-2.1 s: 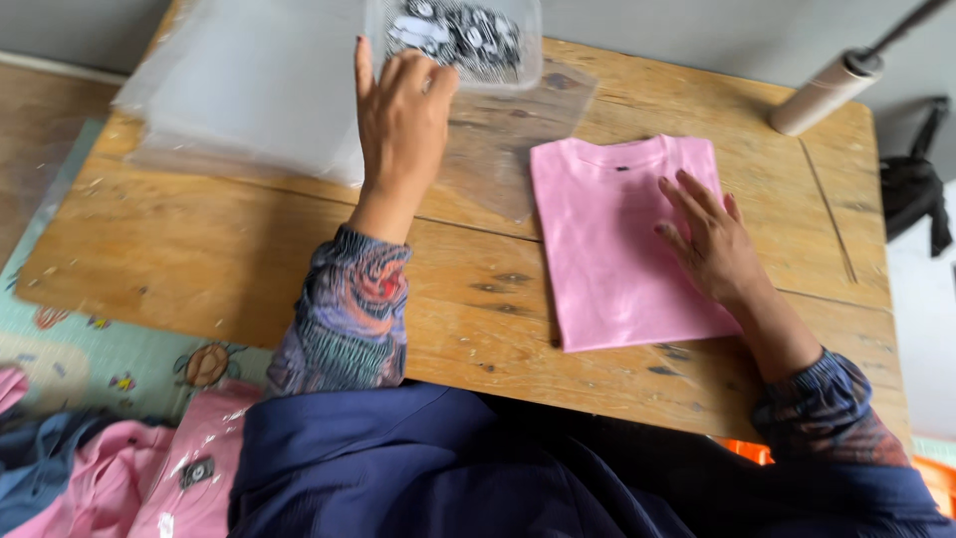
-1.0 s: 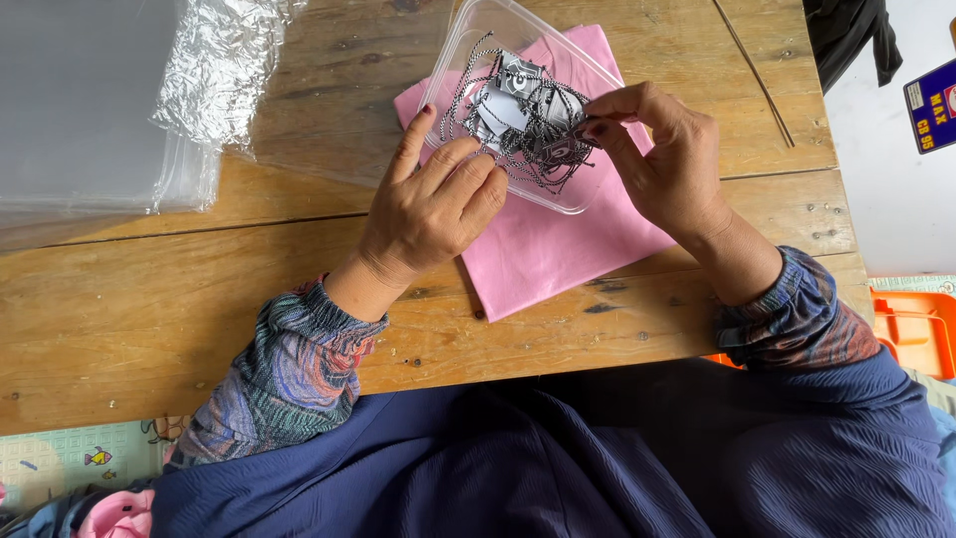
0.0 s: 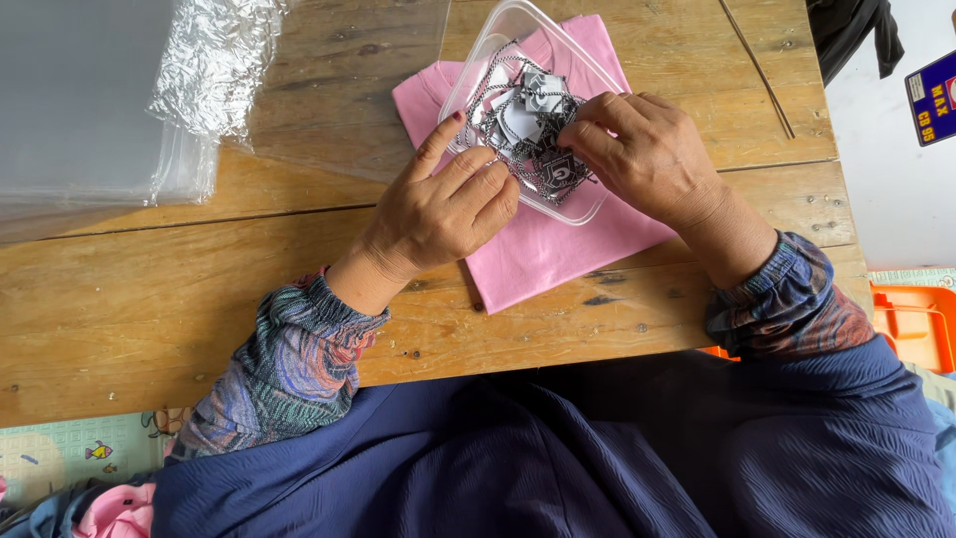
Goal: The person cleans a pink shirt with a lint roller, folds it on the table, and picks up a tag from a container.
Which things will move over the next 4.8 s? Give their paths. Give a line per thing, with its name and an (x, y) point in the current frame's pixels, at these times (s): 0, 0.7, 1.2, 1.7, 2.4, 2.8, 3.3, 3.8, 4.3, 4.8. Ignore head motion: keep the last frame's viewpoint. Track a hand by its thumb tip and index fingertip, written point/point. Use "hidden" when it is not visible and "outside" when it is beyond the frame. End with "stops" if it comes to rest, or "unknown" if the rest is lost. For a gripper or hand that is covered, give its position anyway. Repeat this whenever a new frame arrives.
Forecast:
clear plastic container of tags: (535, 114) (547, 113) (538, 115) (538, 119) (140, 10) (112, 30) stops
folded pink T-shirt: (545, 233) (545, 233) (545, 233) (545, 233) (545, 233) (545, 233) (549, 181) (529, 224) stops
black and white hang tag with string: hidden hidden hidden hidden (673, 64) (652, 70) (524, 130) (517, 181) (525, 167) (502, 206)
left hand: (507, 177)/(504, 190) (517, 189)/(520, 196) (520, 190)/(524, 198) (519, 189)/(523, 198) (204, 32)/(221, 34) (178, 35)/outside (531, 272)/(512, 163) (495, 202)/(514, 185) (490, 152)/(495, 140) (493, 173)/(491, 153)
right hand: (570, 126)/(570, 137) (566, 120)/(564, 116) (559, 134)/(550, 94) (563, 108)/(559, 103) (694, 45)/(703, 64) (681, 53)/(684, 62) (607, 132)/(602, 125) (530, 182)/(516, 167) (533, 166)/(523, 158) (537, 160)/(529, 149)

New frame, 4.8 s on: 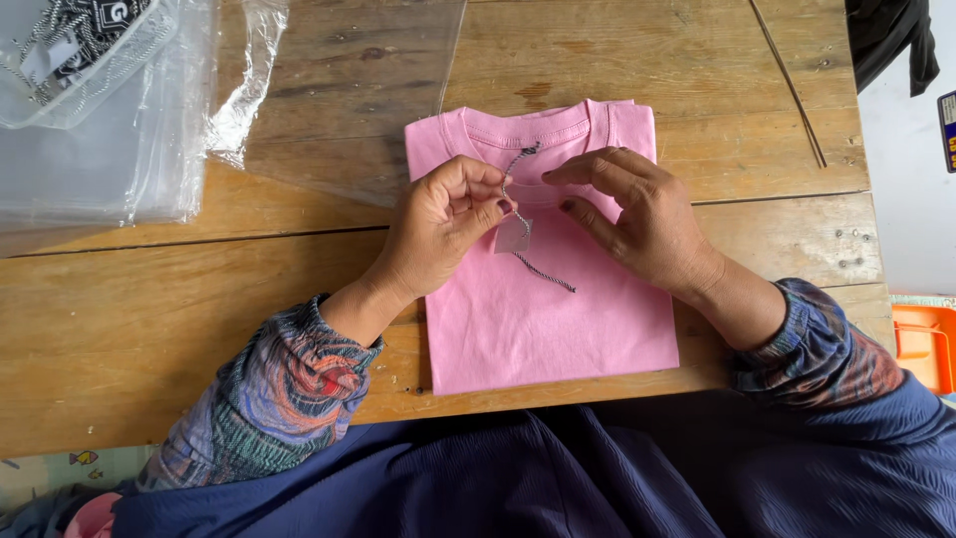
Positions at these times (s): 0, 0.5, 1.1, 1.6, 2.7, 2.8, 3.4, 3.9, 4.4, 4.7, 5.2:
folded pink T-shirt: (544, 251) (544, 251) (544, 251) (544, 251) (544, 251) (544, 251) (537, 272) (540, 264) (544, 250) (545, 255) (549, 265)
black and white hang tag with string: (512, 235) (511, 224) (515, 213) (524, 235) (606, 177) (612, 158) (583, 220) stops
thin wooden stick: (787, 79) (787, 79) (787, 79) (787, 79) (787, 79) (787, 79) (718, 59) (647, 135) (659, 135) (632, 150) (634, 159)
left hand: (505, 202)/(504, 179) (489, 186)/(490, 166) (506, 192)/(505, 165) (449, 167)/(445, 121) (527, 190)/(534, 191) (521, 167)/(527, 164) (502, 188)/(526, 126) (491, 157)/(499, 154) (494, 155)/(510, 146) (495, 162)/(522, 169) (505, 182)/(509, 172)
right hand: (555, 195)/(547, 182) (551, 264)/(531, 263) (528, 236)/(518, 234) (561, 229)/(534, 229) (639, 175)/(629, 167) (645, 135)/(631, 131) (753, 65)/(737, 31) (606, 157)/(574, 146) (582, 179)/(580, 165) (597, 166)/(575, 161) (602, 168)/(574, 164)

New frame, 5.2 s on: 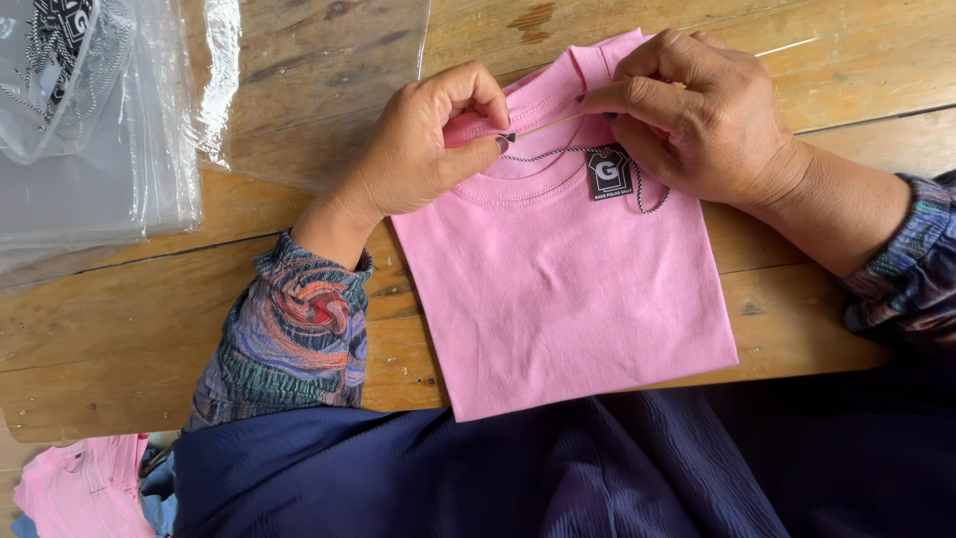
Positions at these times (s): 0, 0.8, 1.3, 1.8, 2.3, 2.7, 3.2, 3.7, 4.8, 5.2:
thin wooden stick: (657, 90) (659, 97) (646, 108) (653, 101) (643, 94) (652, 76) (680, 64) (664, 73) stops
right hand: (625, 103)/(585, 104) (592, 110)/(573, 105) (573, 123)/(562, 108) (581, 127)/(556, 122) (587, 90)/(590, 95) (542, 146)/(526, 147) (560, 123)/(562, 116) (541, 113)/(539, 115) (528, 117)/(541, 119) (525, 110)/(534, 125)

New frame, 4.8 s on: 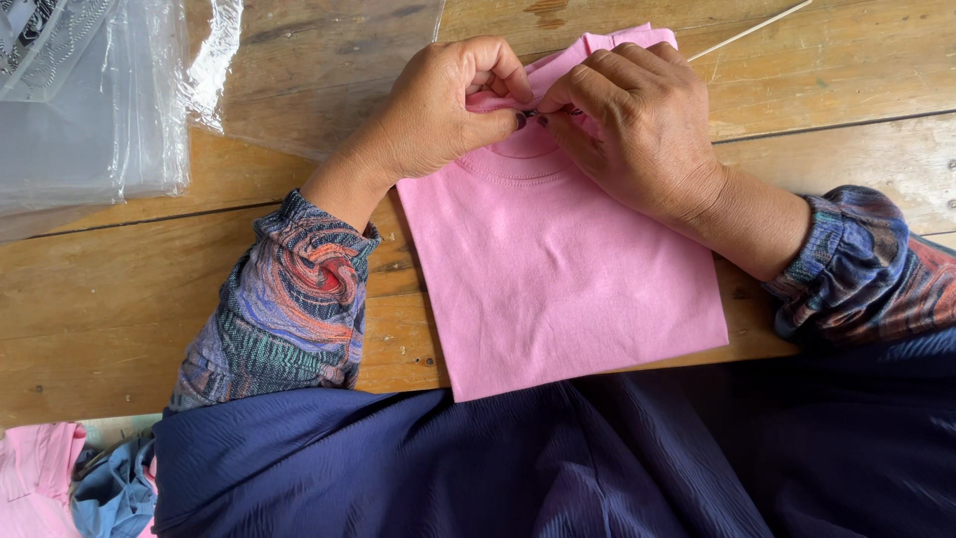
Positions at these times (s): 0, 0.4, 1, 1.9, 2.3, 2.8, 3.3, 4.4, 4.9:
thin wooden stick: (684, 63) (684, 61) (689, 64) (668, 91) (670, 91) (665, 88) (657, 82) (649, 88) (668, 81)
left hand: (520, 121)/(527, 101) (521, 123)/(526, 104) (513, 120)/(521, 106) (516, 112)/(523, 103) (515, 114)/(522, 105) (502, 108)/(526, 105) stops
right hand: (547, 101)/(560, 104) (546, 94)/(553, 108) (713, 60)/(680, 51) (670, 85)/(665, 88) (671, 86)/(663, 89) (671, 85)/(657, 86) (667, 54)/(664, 68) (650, 73)/(641, 77) (698, 64)/(684, 78)

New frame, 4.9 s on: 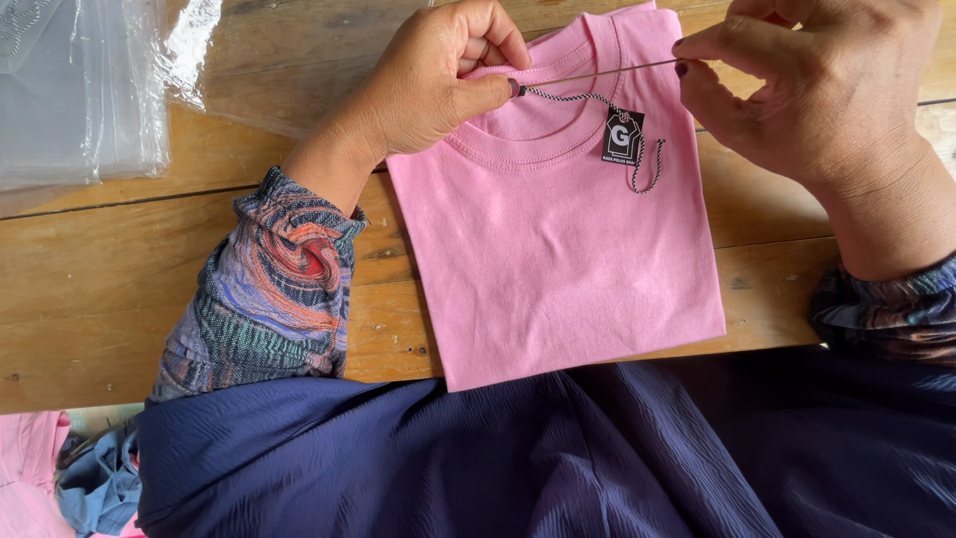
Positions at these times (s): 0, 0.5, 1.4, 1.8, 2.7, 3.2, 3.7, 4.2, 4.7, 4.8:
black and white hang tag with string: (621, 136) (621, 136) (621, 136) (621, 136) (603, 116) (602, 128) (592, 110) (588, 98) (561, 136) (554, 130)
thin wooden stick: (672, 61) (666, 65) (661, 68) (656, 64) hidden hidden (804, 31) stops
left hand: (505, 84)/(521, 66) (507, 86)/(520, 66) (512, 84)/(523, 67) (508, 69)/(520, 64) (469, 82)/(469, 82) (508, 170)/(504, 157) (579, 113)/(550, 112) (552, 96)/(552, 128) (485, 105)/(476, 118) (475, 109)/(477, 114)
right hand: (704, 43)/(690, 57) (699, 47)/(684, 59) (686, 44)/(675, 60) (685, 40)/(674, 55) unknown

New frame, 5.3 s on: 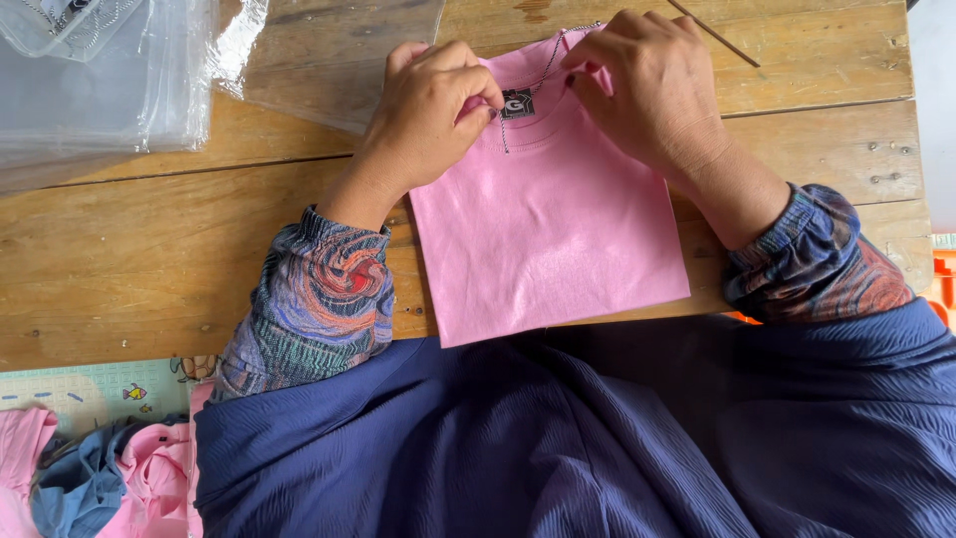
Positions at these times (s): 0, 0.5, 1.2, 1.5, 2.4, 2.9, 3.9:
left hand: (482, 105)/(496, 112) (498, 104)/(508, 100) (509, 74)/(507, 77) (508, 78)/(504, 79) (514, 79)/(517, 76) (517, 76)/(517, 84) (494, 86)/(515, 83)
right hand: (578, 70)/(569, 68) (559, 56)/(565, 57) (539, 77)/(548, 71) (551, 65)/(551, 60) (534, 65)/(540, 81) (539, 64)/(556, 60) (541, 72)/(537, 73)

